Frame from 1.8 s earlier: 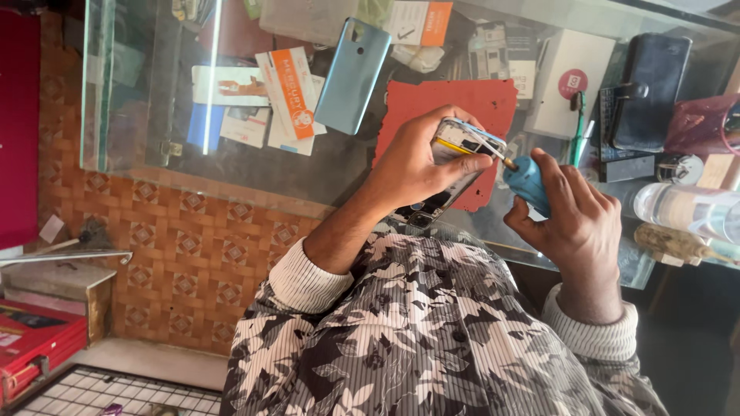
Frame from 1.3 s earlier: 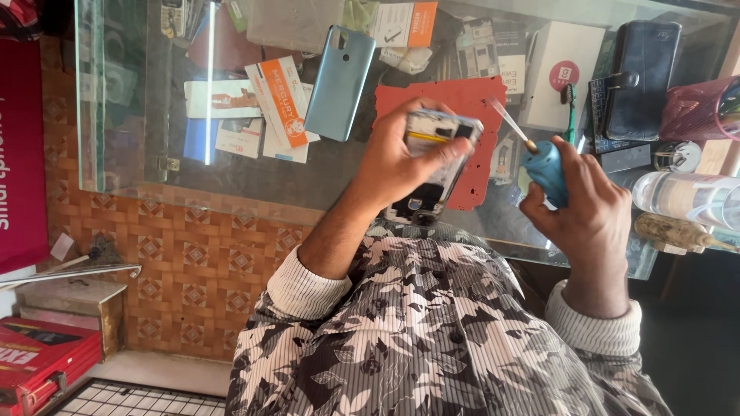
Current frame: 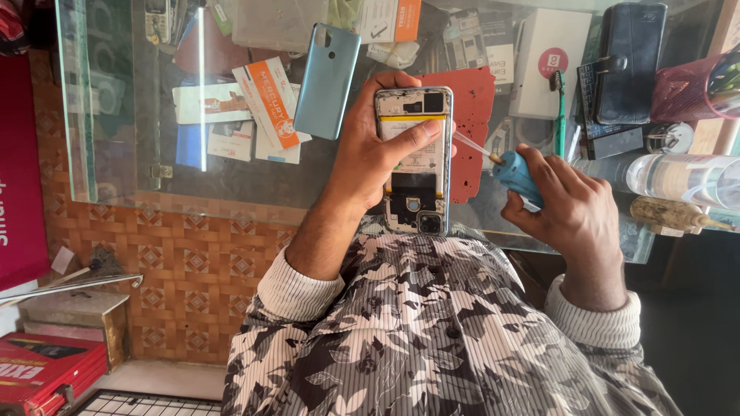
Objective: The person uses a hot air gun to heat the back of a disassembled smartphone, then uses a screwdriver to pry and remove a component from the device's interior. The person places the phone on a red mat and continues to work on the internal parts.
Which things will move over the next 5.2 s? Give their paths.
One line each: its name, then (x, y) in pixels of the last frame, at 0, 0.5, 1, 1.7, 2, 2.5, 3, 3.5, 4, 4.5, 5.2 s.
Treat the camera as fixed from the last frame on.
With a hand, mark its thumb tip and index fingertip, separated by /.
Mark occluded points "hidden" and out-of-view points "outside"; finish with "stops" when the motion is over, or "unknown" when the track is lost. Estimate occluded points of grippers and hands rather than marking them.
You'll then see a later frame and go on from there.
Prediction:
opened smartphone with exposed battery: (415, 159) (405, 107) (474, 133) (404, 106) (403, 110) (410, 114) (415, 118) (398, 102) (416, 107) (410, 109) (409, 118)
blue electric rotary tool with metal tip: (519, 177) (504, 202) (547, 147) (514, 200) (519, 202) (519, 201) (524, 197) (531, 199) (527, 202) (529, 200) (521, 203)
left hand: (435, 123)/(416, 82) (358, 81)/(361, 50) (425, 162)/(426, 126) (424, 133)/(411, 103) (430, 139)/(411, 100) (434, 141)/(418, 107) (436, 146)/(424, 109) (434, 146)/(409, 94) (452, 151)/(425, 96) (453, 149)/(418, 99) (459, 156)/(432, 112)
right hand: (519, 188)/(527, 146) (515, 220)/(491, 172) (553, 153)/(532, 117) (510, 212)/(515, 165) (514, 209)/(519, 172) (514, 207)/(520, 174) (518, 204)/(526, 171) (526, 205)/(534, 165) (517, 209)/(529, 165) (519, 210)/(533, 168) (512, 214)/(526, 173)

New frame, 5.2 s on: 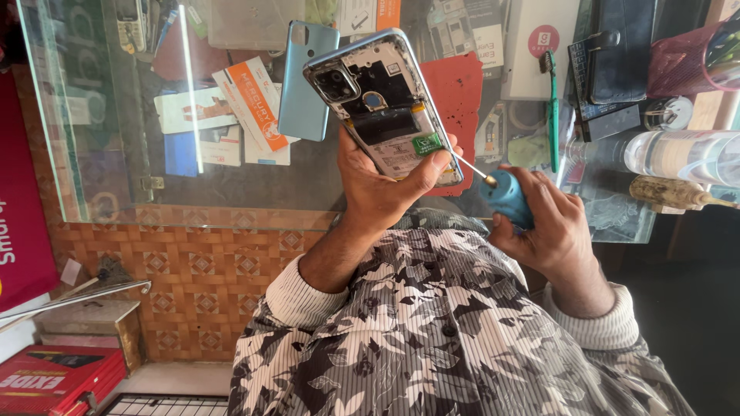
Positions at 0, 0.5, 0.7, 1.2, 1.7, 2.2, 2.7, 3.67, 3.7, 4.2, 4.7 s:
opened smartphone with exposed battery: (386, 121) (365, 107) (365, 108) (354, 89) (371, 96) (357, 113) (359, 112) (376, 109) (379, 107) (389, 124) (394, 131)
left hand: (440, 156)/(409, 114) (420, 137)/(383, 96) (420, 136)/(377, 94) (413, 139)/(361, 79) (440, 161)/(414, 92) (445, 159)/(440, 126) (445, 162)/(440, 129) (440, 162)/(428, 105) (438, 162)/(427, 101) (427, 132)/(421, 102) (432, 140)/(426, 117)

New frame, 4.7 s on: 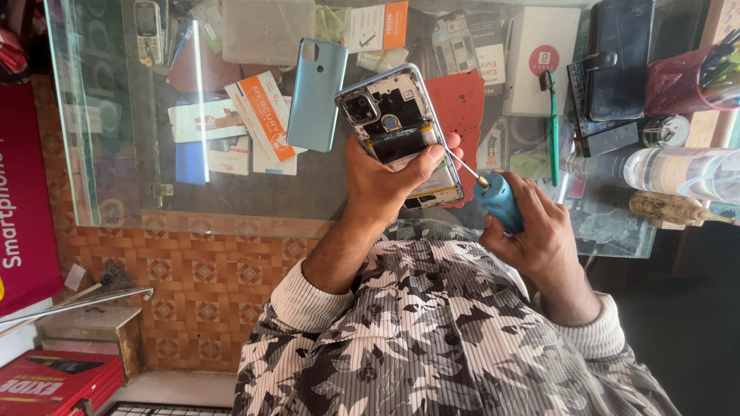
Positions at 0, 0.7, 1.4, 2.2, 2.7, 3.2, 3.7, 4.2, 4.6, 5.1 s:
blue electric rotary tool with metal tip: (501, 202) (504, 201) (500, 199) (493, 198) (494, 199) (494, 199) (488, 202) (482, 204) stops
left hand: (437, 149)/(432, 128) (443, 155)/(440, 132) (444, 155)/(436, 133) (438, 157)/(424, 136) (443, 165)/(431, 144) (445, 161)/(434, 146) (446, 160)/(431, 143) (444, 154)/(427, 140) (442, 152)/(427, 140) (415, 135)/(400, 109)
right hand: (493, 216)/(503, 171) (495, 211)/(509, 170) (489, 208)/(505, 169) (485, 209)/(495, 168) (485, 207)/(494, 169) (485, 207)/(497, 169) (481, 211)/(496, 173) (474, 216)/(491, 173) stops

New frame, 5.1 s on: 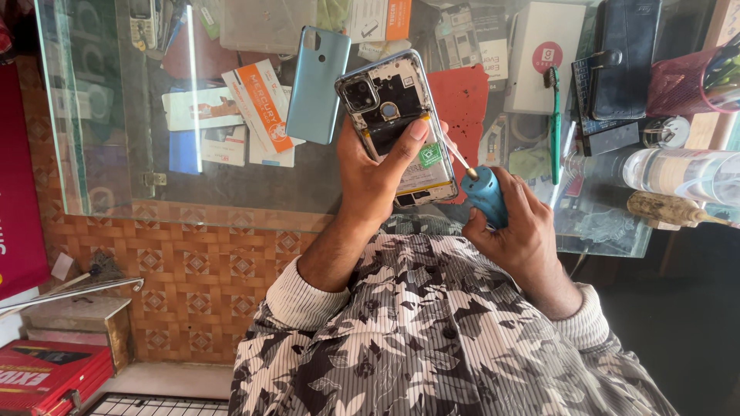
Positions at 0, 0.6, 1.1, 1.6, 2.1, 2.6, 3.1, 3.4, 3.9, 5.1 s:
opened smartphone with exposed battery: (397, 132) (405, 135) (419, 149) (415, 154) (416, 159) (418, 162) stops
blue electric rotary tool with metal tip: (486, 195) (523, 179) (519, 179) (500, 189) (511, 187) (516, 190) stops
left hand: (421, 126)/(406, 100) (413, 115)/(415, 92) (435, 126)/(403, 84) (437, 132)/(408, 97) (441, 137)/(419, 102) (440, 134)/(421, 109) (444, 138)/(427, 114) (446, 137)/(430, 117) (442, 128)/(429, 116) (450, 142)/(431, 130)
right hand: (479, 209)/(493, 165) (548, 219)/(511, 141) (517, 216)/(509, 141) (494, 204)/(503, 160) (502, 193)/(516, 157) (505, 195)/(521, 157) (509, 193)/(524, 158) stops

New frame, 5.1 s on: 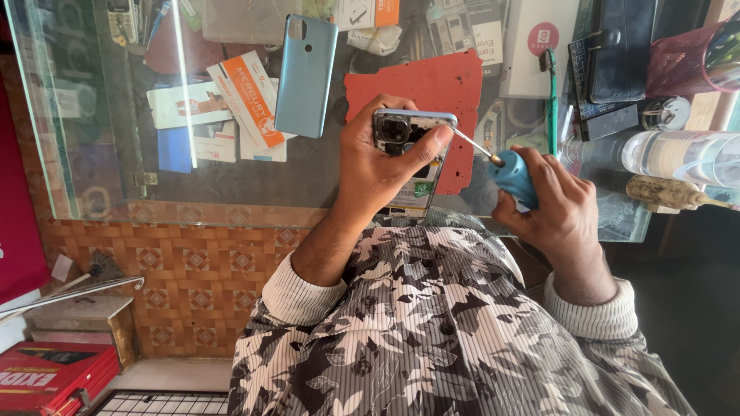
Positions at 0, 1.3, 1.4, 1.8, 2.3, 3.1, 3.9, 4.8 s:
opened smartphone with exposed battery: (410, 162) (420, 165) (419, 165) (420, 167) (432, 156) stops
blue electric rotary tool with metal tip: (516, 178) (520, 184) (520, 184) (537, 168) (510, 178) (493, 184) (487, 187) (498, 171)
left hand: (441, 134)/(421, 123) (451, 141)/(433, 128) (451, 140)/(433, 128) (452, 148)/(431, 134) (444, 134)/(447, 109) (456, 135)/(448, 104) (452, 132)/(446, 102) (456, 137)/(443, 106)
right hand: (505, 185)/(522, 148) (513, 189)/(529, 151) (512, 191)/(528, 151) (525, 178)/(545, 138) (503, 191)/(518, 150) (482, 195)/(503, 149) (476, 199)/(495, 155) (491, 187)/(509, 146)

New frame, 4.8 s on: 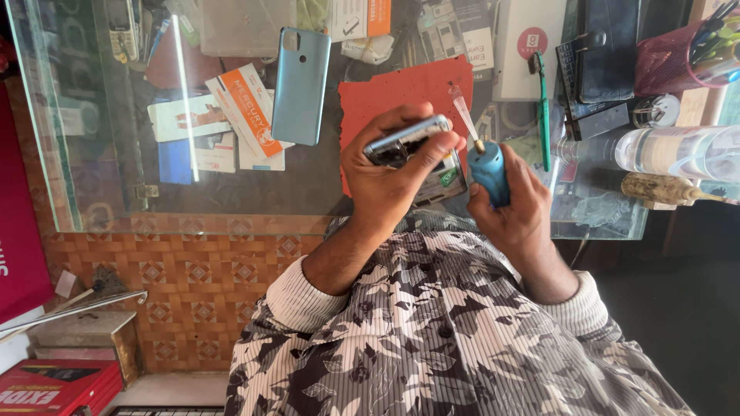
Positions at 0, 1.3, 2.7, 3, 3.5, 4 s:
opened smartphone with exposed battery: (419, 159) (431, 151) (397, 128) (400, 117) (421, 127) (430, 135)
blue electric rotary tool with metal tip: (489, 172) (506, 133) (497, 189) (520, 175) (510, 191) (485, 189)
left hand: (444, 140)/(430, 110) (451, 168)/(438, 124) (433, 148)/(390, 110) (429, 140)/(392, 92) (444, 159)/(412, 96) (428, 151)/(439, 122)
right hand: (482, 188)/(499, 147) (504, 163)/(501, 115) (490, 206)/(499, 156) (511, 183)/(521, 145) (505, 175)/(506, 146) (465, 193)/(468, 173)

